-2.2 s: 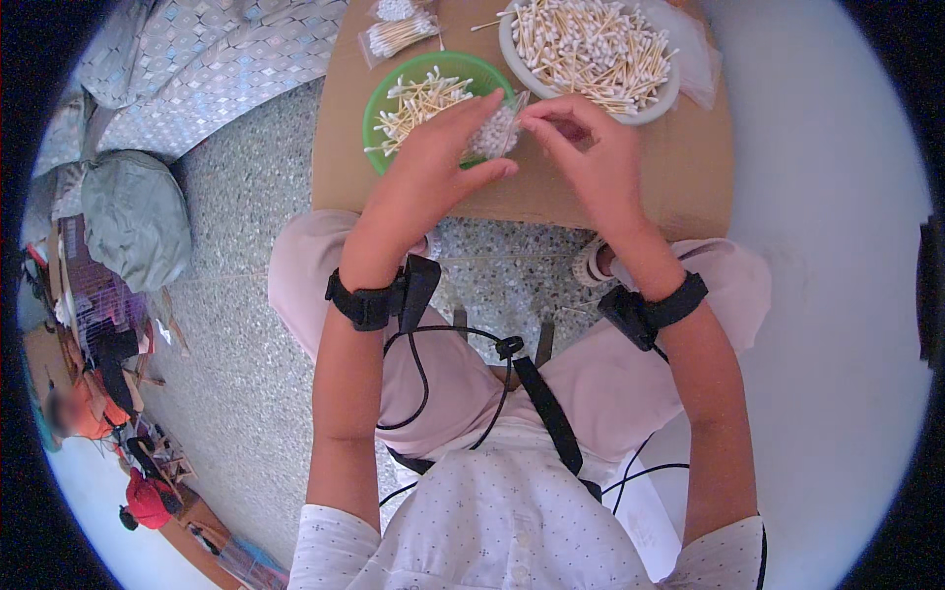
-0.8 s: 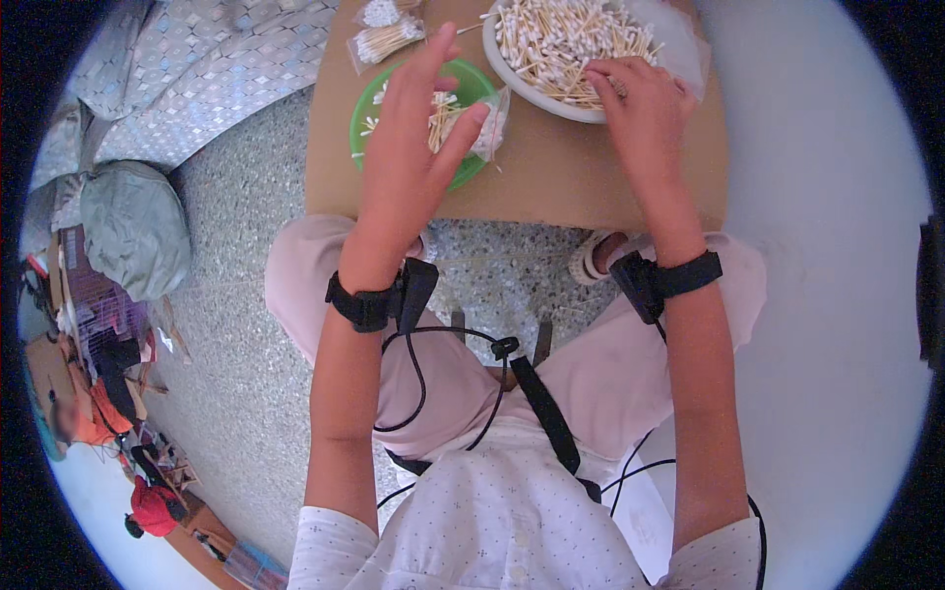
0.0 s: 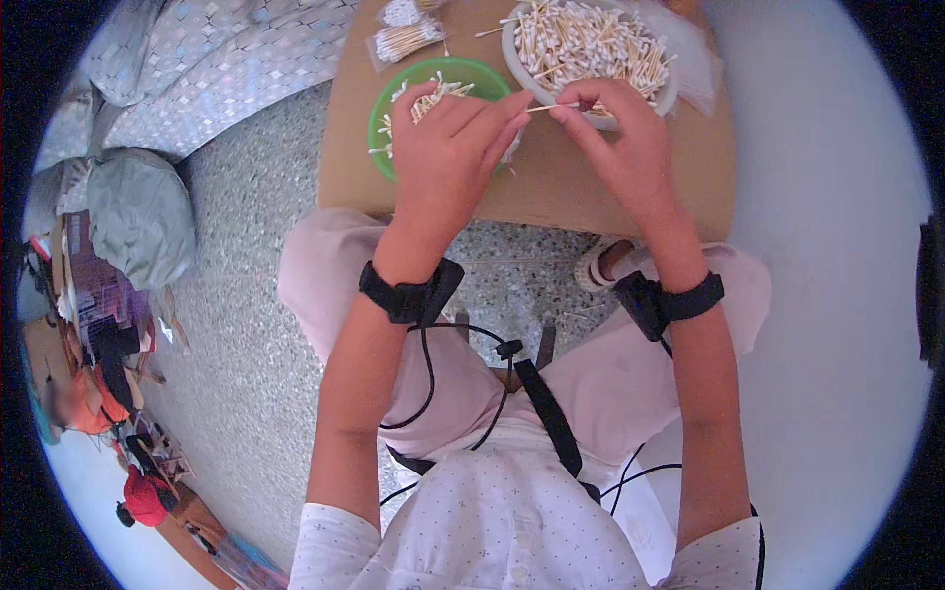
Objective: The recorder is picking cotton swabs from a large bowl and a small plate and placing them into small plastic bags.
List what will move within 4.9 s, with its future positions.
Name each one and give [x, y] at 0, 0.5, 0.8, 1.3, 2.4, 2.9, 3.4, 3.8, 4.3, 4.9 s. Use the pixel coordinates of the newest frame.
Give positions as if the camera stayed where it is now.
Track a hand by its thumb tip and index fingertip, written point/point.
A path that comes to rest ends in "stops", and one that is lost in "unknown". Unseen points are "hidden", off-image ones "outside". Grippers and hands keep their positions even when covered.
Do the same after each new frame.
single wooden cotton swab: [549, 108] [544, 100] [513, 120] [538, 105] [538, 116] [533, 115] [527, 121] [520, 128] [510, 126] hidden
left hand: [516, 127]/[526, 95] [525, 117]/[520, 104] [512, 117]/[505, 111] [515, 117]/[514, 103] [525, 172]/[523, 105] [522, 169]/[522, 103] [516, 162]/[519, 104] [517, 163]/[521, 107] [517, 162]/[517, 108] [510, 159]/[517, 110]
right hand: [561, 116]/[566, 99] [567, 101]/[562, 91] [522, 141]/[523, 128] [550, 110]/[543, 103] [545, 114]/[550, 88] [541, 116]/[546, 104] [533, 124]/[536, 108] [529, 134]/[525, 117] [520, 134]/[519, 121] [512, 139]/[516, 125]

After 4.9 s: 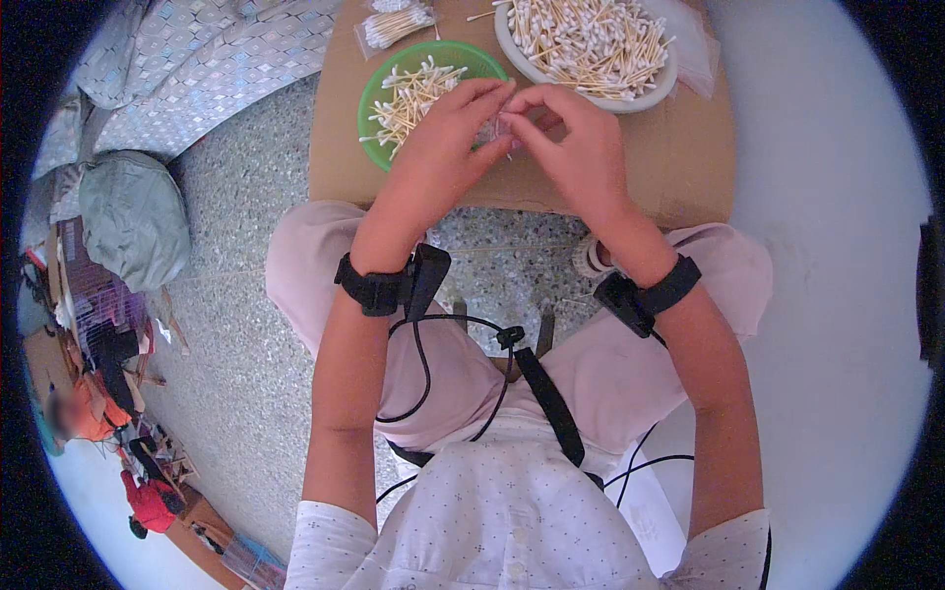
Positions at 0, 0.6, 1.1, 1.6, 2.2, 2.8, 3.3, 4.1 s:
small clear zip bag of cotton swabs: [493, 131] [495, 125] [495, 128] [496, 125] [490, 84] [515, 69] [509, 82] [522, 92]
left hand: [507, 143]/[513, 92] [506, 143]/[513, 88] [503, 143]/[515, 89] [503, 143]/[513, 89] [463, 76]/[456, 26] [493, 88]/[478, 47] [485, 94]/[473, 58] [486, 81]/[486, 53]
right hand: [509, 122]/[513, 108] [533, 149]/[521, 123] [528, 154]/[514, 130] [517, 152]/[503, 124] [500, 125]/[516, 62] [534, 82]/[549, 34] [525, 108]/[531, 43] [540, 97]/[532, 68]

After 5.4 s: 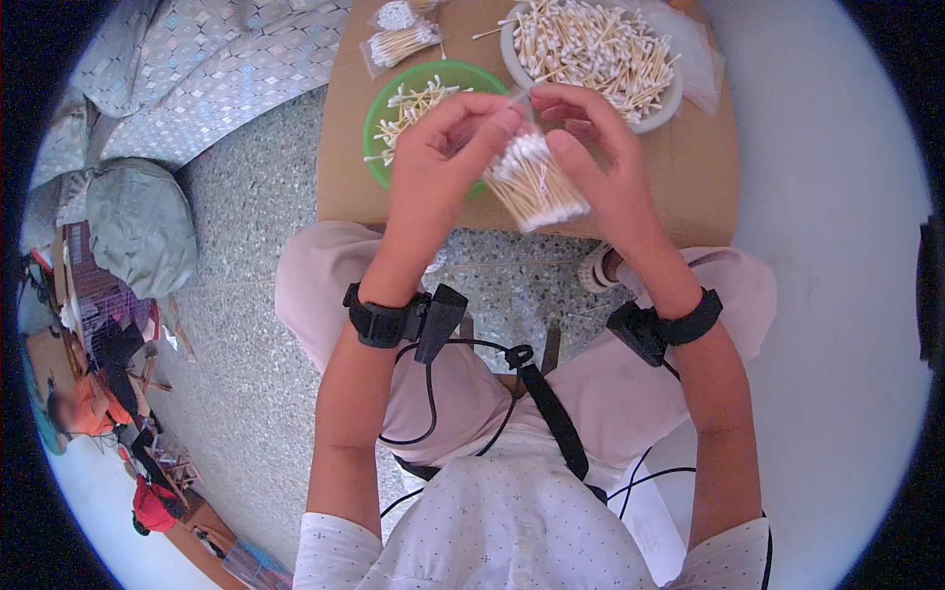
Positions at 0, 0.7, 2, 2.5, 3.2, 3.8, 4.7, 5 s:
small clear zip bag of cotton swabs: [532, 174] [545, 174] [548, 173] [549, 185] [547, 168] [537, 182] [538, 180] [555, 152]
left hand: [504, 121]/[510, 107] [538, 152]/[540, 137] [529, 142]/[526, 132] [531, 149]/[527, 139] [535, 148]/[531, 132] [530, 150]/[524, 137] [537, 152]/[530, 135] [532, 146]/[526, 119]
right hand: [539, 136]/[539, 110] [554, 139]/[559, 126] [556, 142]/[557, 128] [553, 145]/[556, 129] [561, 140]/[568, 128] [556, 152]/[561, 136] [557, 151]/[563, 137] [582, 130]/[586, 123]

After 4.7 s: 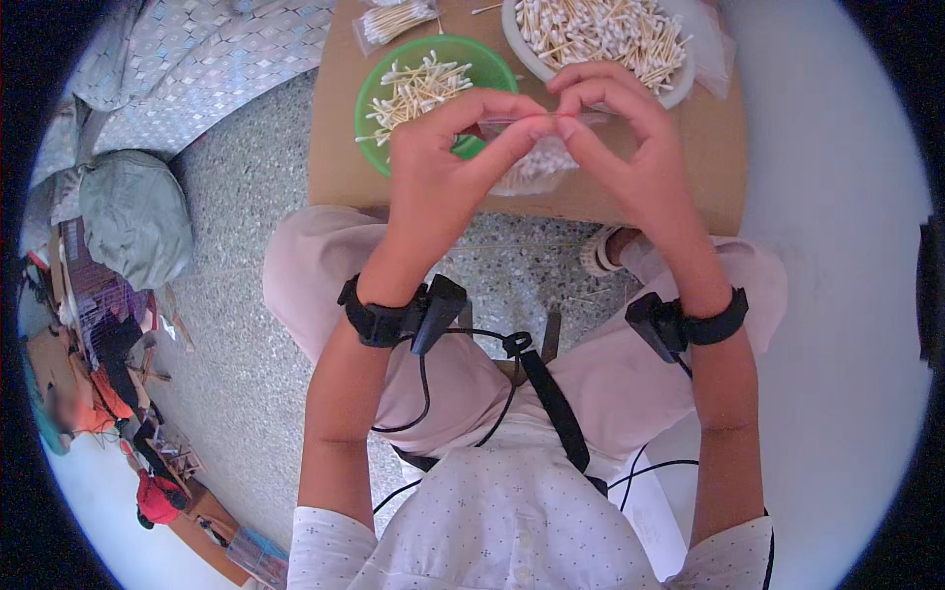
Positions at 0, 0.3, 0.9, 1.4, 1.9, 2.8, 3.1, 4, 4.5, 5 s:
small clear zip bag of cotton swabs: [539, 159] [557, 130] [541, 153] [544, 152] [546, 146] [545, 170] [547, 168] [541, 165] [543, 155] [553, 169]
left hand: [537, 130]/[531, 112] [533, 123]/[526, 95] [532, 130]/[524, 113] [535, 131]/[529, 112] [532, 125]/[526, 115] [539, 142]/[531, 126] [537, 139]/[526, 121] [525, 149]/[518, 128] [513, 130]/[510, 116] [538, 152]/[529, 137]
right hand: [559, 129]/[565, 115] [586, 108]/[589, 100] [561, 134]/[569, 113] [560, 130]/[568, 110] [553, 129]/[565, 110] [557, 139]/[565, 119] [561, 147]/[571, 128] [581, 158]/[591, 141] [598, 151]/[606, 131] [585, 166]/[589, 145]

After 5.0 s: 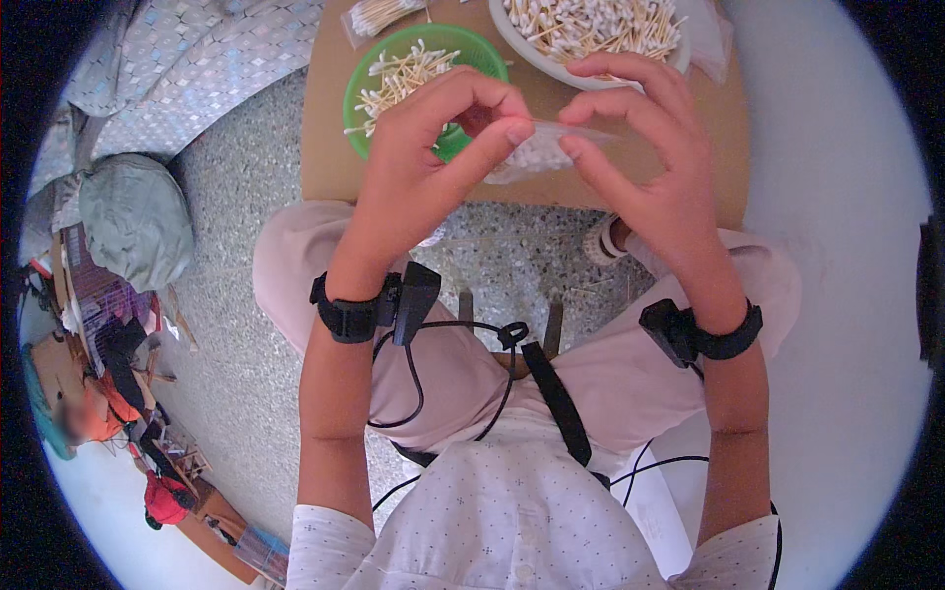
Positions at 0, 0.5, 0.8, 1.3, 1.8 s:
left hand: [523, 133]/[514, 119] [535, 147]/[523, 129] [534, 156]/[527, 134] stops

